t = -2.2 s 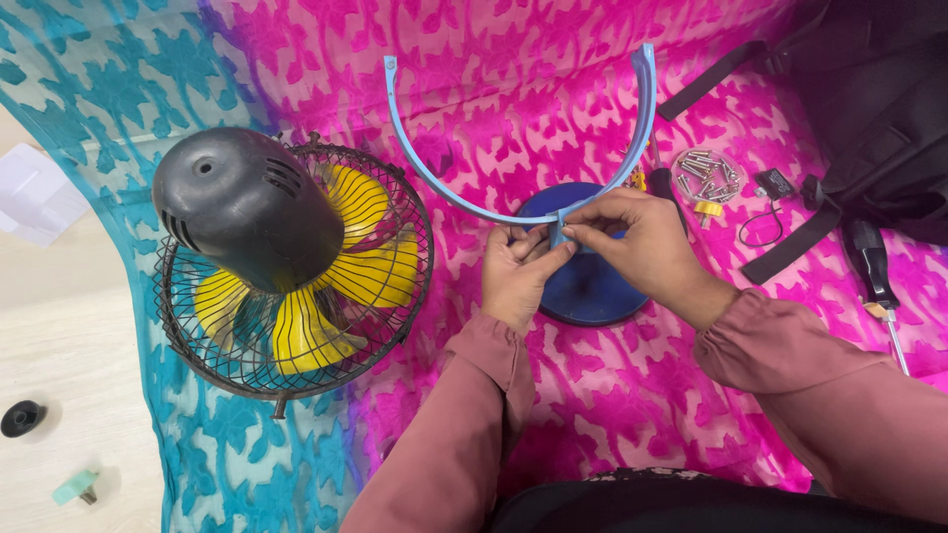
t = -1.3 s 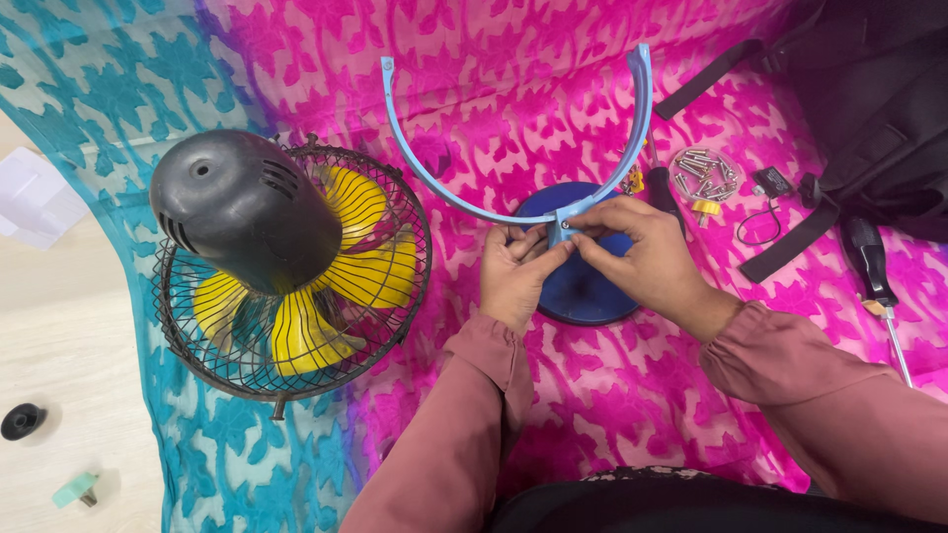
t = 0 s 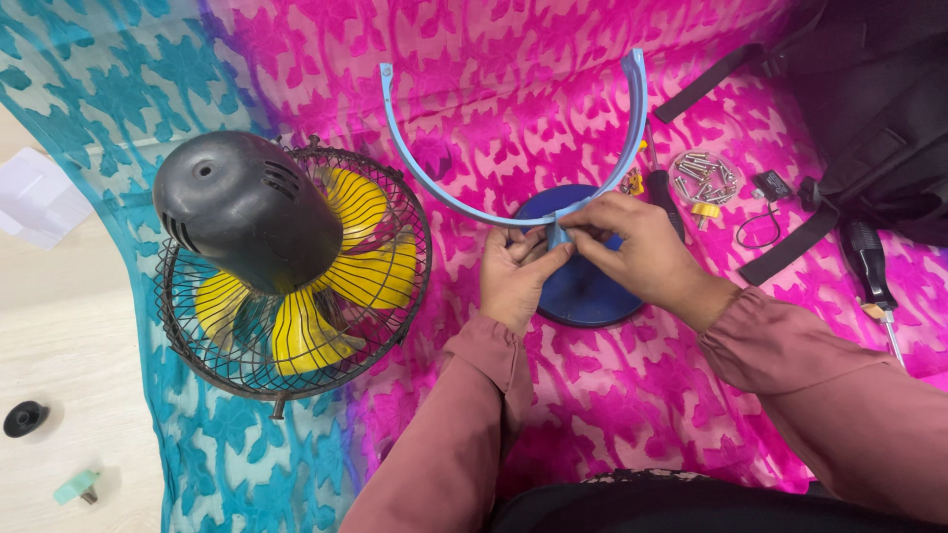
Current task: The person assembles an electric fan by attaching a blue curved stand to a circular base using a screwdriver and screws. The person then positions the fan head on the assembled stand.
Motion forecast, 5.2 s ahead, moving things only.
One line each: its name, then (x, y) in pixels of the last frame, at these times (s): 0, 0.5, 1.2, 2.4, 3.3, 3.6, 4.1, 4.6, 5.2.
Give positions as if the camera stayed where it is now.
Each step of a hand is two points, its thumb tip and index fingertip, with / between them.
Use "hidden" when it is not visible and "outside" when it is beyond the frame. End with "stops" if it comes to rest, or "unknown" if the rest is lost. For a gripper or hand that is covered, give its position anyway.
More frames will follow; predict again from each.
light blue curved fan stand bracket: (554, 222) (555, 222) (557, 220) (578, 223) (580, 211) (585, 214) (591, 210) (602, 201) (567, 211)
left hand: (562, 250)/(522, 236) (563, 247)/(522, 236) (562, 246)/(522, 233) (560, 247)/(537, 222) (593, 231)/(537, 219) (607, 233)/(543, 220) (614, 234)/(552, 214) (614, 221)/(554, 217) (595, 218)/(530, 209)
right hand: (572, 239)/(567, 221) (573, 237)/(571, 219) (574, 243)/(569, 218) (599, 229)/(631, 188) (615, 219)/(614, 190) (607, 209)/(611, 194) (607, 206)/(612, 187) (607, 202)/(637, 172) (595, 219)/(594, 201)

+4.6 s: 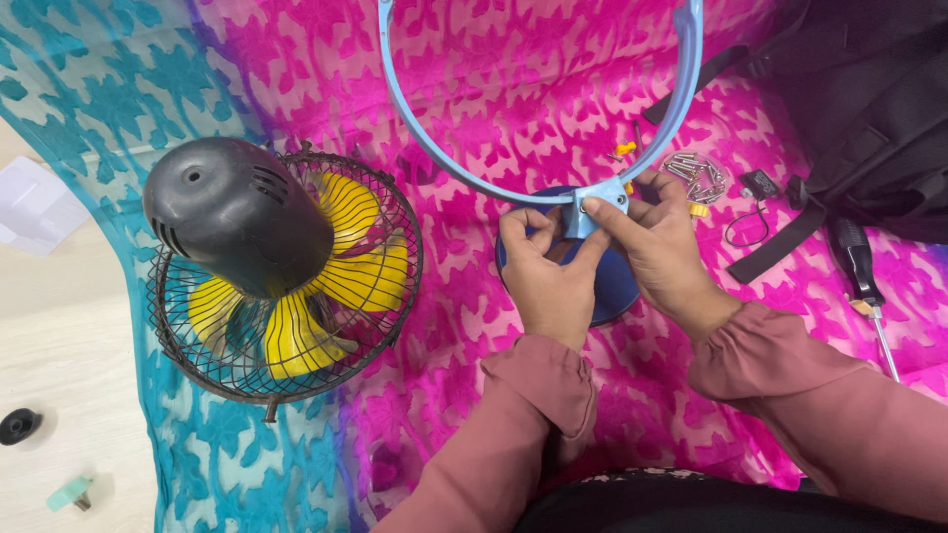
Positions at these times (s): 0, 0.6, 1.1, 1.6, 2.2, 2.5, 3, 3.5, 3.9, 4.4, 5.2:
light blue curved fan stand bracket: (594, 204) (559, 215) (592, 183) (586, 199) (569, 213) (561, 214) (555, 212) stops
screwdriver with dark handle: (646, 185) (646, 185) (646, 185) (646, 185) (646, 185) (655, 210) (654, 250) (661, 288) (695, 238) (674, 221) (667, 238)
left hand: (606, 225)/(546, 222) (587, 222)/(521, 214) (583, 228)/(588, 181) (570, 204)/(532, 190) (565, 225)/(567, 214) (558, 225)/(558, 215) (553, 222)/(551, 210) stops
right hand: (600, 205)/(630, 174) (588, 222)/(586, 205) (628, 179)/(604, 184) (622, 212)/(618, 203) (627, 232)/(629, 216) (639, 235)/(670, 197) (710, 189)/(748, 176) (631, 306)/(670, 247) (684, 253)/(710, 216) (692, 249)/(696, 205) (693, 269)/(672, 227)

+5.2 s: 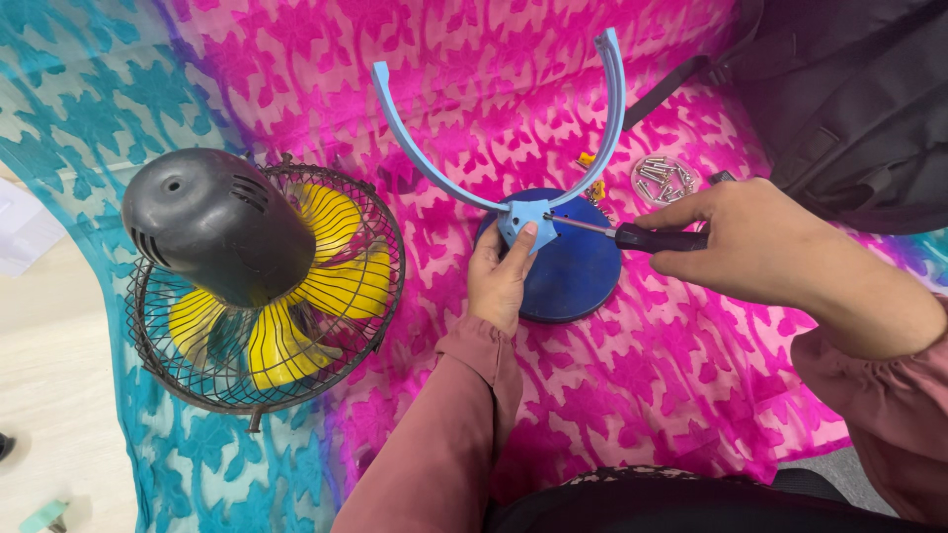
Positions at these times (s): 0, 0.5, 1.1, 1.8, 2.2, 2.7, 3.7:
right hand: (663, 265)/(642, 225) (652, 255)/(632, 214) (658, 242)/(644, 214) (661, 257)/(643, 215) (661, 265)/(660, 218) (650, 268)/(638, 219) (658, 239)/(659, 253)

